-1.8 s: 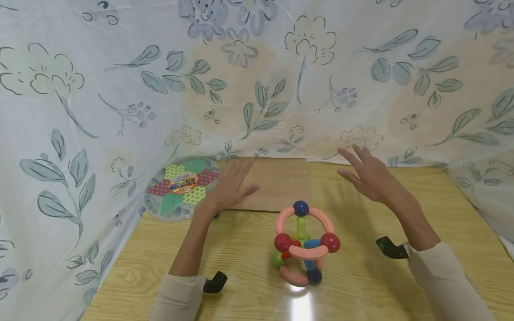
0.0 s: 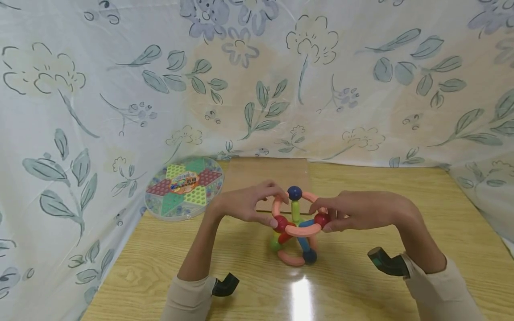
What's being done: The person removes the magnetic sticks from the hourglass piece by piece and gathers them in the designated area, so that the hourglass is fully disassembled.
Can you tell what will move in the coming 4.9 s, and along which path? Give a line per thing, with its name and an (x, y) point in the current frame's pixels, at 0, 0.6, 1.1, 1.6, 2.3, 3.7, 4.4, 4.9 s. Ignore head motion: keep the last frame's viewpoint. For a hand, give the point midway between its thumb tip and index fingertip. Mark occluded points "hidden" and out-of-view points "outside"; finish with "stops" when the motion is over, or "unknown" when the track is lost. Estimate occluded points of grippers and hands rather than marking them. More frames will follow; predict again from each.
left hand: (286, 216) (313, 222) (291, 178) (292, 184) (300, 196) stops

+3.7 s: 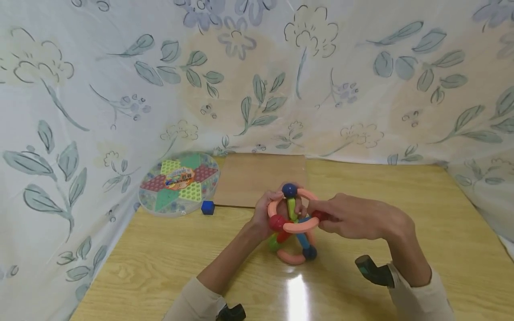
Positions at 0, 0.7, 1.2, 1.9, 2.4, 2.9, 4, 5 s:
red magnetic ball: (320, 215) (324, 213) (324, 213) (340, 204) (358, 162) (362, 158) (361, 166) (366, 166)
right hand: (318, 228) (322, 222) (323, 224) (339, 211) (356, 166) (363, 160) (364, 165) (370, 169)

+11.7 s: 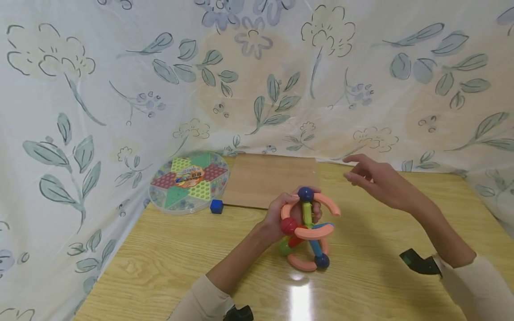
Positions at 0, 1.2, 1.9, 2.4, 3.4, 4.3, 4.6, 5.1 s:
curved pink magnetic stick: (329, 202) (328, 198) (353, 170) (367, 170) (376, 179) (372, 197) stops
right hand: (348, 171) (326, 204) (361, 175) (376, 179) (387, 187) (377, 197) (358, 197) (320, 246)

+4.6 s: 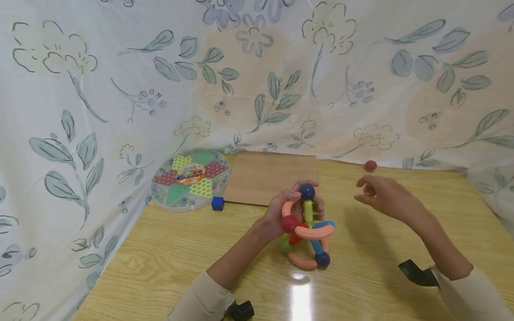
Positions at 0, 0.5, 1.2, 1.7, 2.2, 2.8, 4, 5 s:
curved pink magnetic stick: (315, 233) (310, 236) (312, 236) (314, 234) (316, 229) (317, 228) (328, 233) (372, 178)
left hand: (311, 192) (311, 191) (308, 208) (325, 243) (325, 239) (336, 233) (335, 234) (331, 218)
right hand: (359, 194) (320, 242) (321, 248) (323, 245) (326, 240) (325, 237) (324, 237) (378, 186)

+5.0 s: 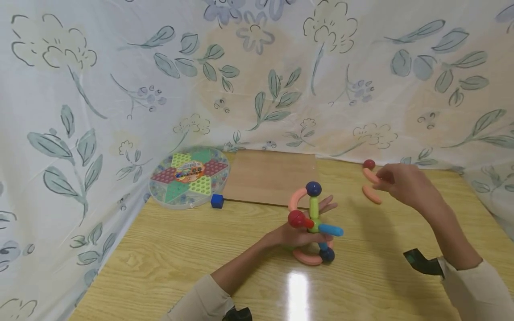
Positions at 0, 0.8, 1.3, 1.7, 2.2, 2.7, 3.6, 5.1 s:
curved pink magnetic stick: (372, 177) (375, 189) (375, 192) (374, 193) (378, 200) (378, 200) hidden hidden
left hand: (331, 216) (332, 218) (335, 222) (332, 219) (333, 216) (332, 217) (331, 218) (322, 204)
right hand: (377, 185) (384, 192) (380, 199) (378, 199) (373, 182) (359, 178) (336, 183) (312, 197)

